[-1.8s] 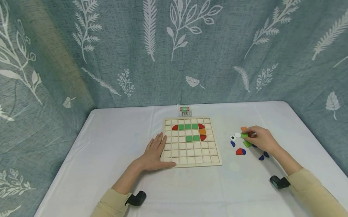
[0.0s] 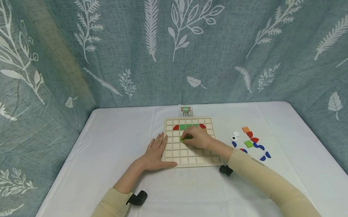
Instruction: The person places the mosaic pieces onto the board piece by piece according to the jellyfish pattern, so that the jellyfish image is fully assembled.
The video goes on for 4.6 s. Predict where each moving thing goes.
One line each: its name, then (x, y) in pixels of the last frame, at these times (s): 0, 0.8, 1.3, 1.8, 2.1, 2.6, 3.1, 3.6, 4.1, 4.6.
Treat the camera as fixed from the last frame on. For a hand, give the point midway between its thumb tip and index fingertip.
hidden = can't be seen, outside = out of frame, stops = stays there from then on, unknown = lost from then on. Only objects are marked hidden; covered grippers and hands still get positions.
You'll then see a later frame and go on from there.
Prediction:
red quarter-circle tile: (250, 134) (250, 134) (250, 134) (249, 134) (248, 134) (246, 136) (203, 135) (176, 138) stops
right hand: (175, 140) (218, 136) (242, 136) (239, 134) (236, 134) (235, 136) (196, 135) (169, 140) (171, 140) (210, 127)

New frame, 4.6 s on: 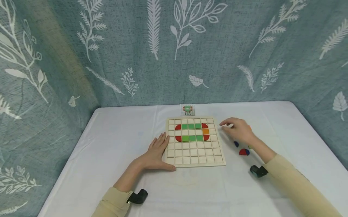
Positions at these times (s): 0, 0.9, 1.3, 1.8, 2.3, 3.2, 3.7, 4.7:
orange square tile: hidden hidden (241, 129) (238, 127) (190, 130) (178, 133) stops
right hand: (213, 126) (229, 126) (231, 128) (227, 126) (183, 132) (194, 129) (226, 133) (229, 130)

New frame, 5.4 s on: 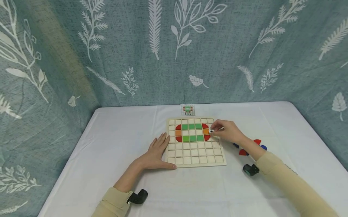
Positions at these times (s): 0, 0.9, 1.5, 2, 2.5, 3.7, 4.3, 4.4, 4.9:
round white eye piece: (211, 131) (199, 132) stops
round white eye piece: hidden hidden hidden (231, 139) (230, 139) (185, 133) stops
right hand: (203, 131) (208, 130) (223, 137) (220, 139) (219, 138) (178, 133) (212, 131) (223, 136) (242, 145)

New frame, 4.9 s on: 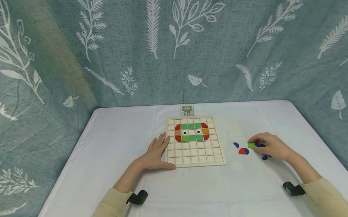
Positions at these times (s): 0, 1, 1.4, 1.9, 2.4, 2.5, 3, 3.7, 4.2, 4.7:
light green square tile: (251, 145) (197, 144) (193, 145) stops
red quarter-circle tile: (242, 151) (242, 151) (242, 151) (242, 151) (242, 151) (241, 150) (235, 149) (203, 143) stops
right hand: (241, 144) (191, 144) (186, 145) (212, 140) (232, 149) (231, 150) (226, 149) (194, 145) (196, 142) (242, 138)

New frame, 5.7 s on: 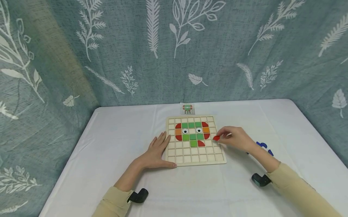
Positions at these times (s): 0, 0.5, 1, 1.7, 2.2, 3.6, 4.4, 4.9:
red quarter-circle tile: (216, 138) (187, 145) stops
blue semicircle tile: (236, 143) (236, 143) (236, 143) (236, 142) (226, 143) (202, 150) stops
blue semicircle tile: (247, 150) (247, 150) (247, 150) (247, 150) hidden hidden (239, 150) (209, 155)
right hand: (209, 138) (180, 145) (184, 144) (225, 141) (215, 143) (223, 145) (228, 150) (200, 155)

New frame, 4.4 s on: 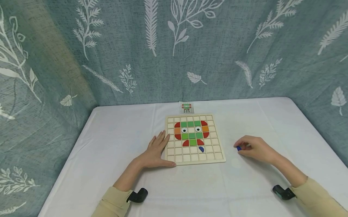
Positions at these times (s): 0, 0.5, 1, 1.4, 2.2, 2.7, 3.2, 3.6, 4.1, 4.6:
blue semicircle tile: (239, 148) (208, 154) (203, 156) stops
blue semicircle tile: (258, 143) (258, 143) (258, 143) (258, 143) (255, 141) (249, 143) (230, 142) (200, 147) (194, 148) (194, 150)
right hand: (227, 148) (199, 154) (194, 157) (212, 146) (243, 141) (237, 142) (220, 142) (191, 148) (184, 148) (190, 145)

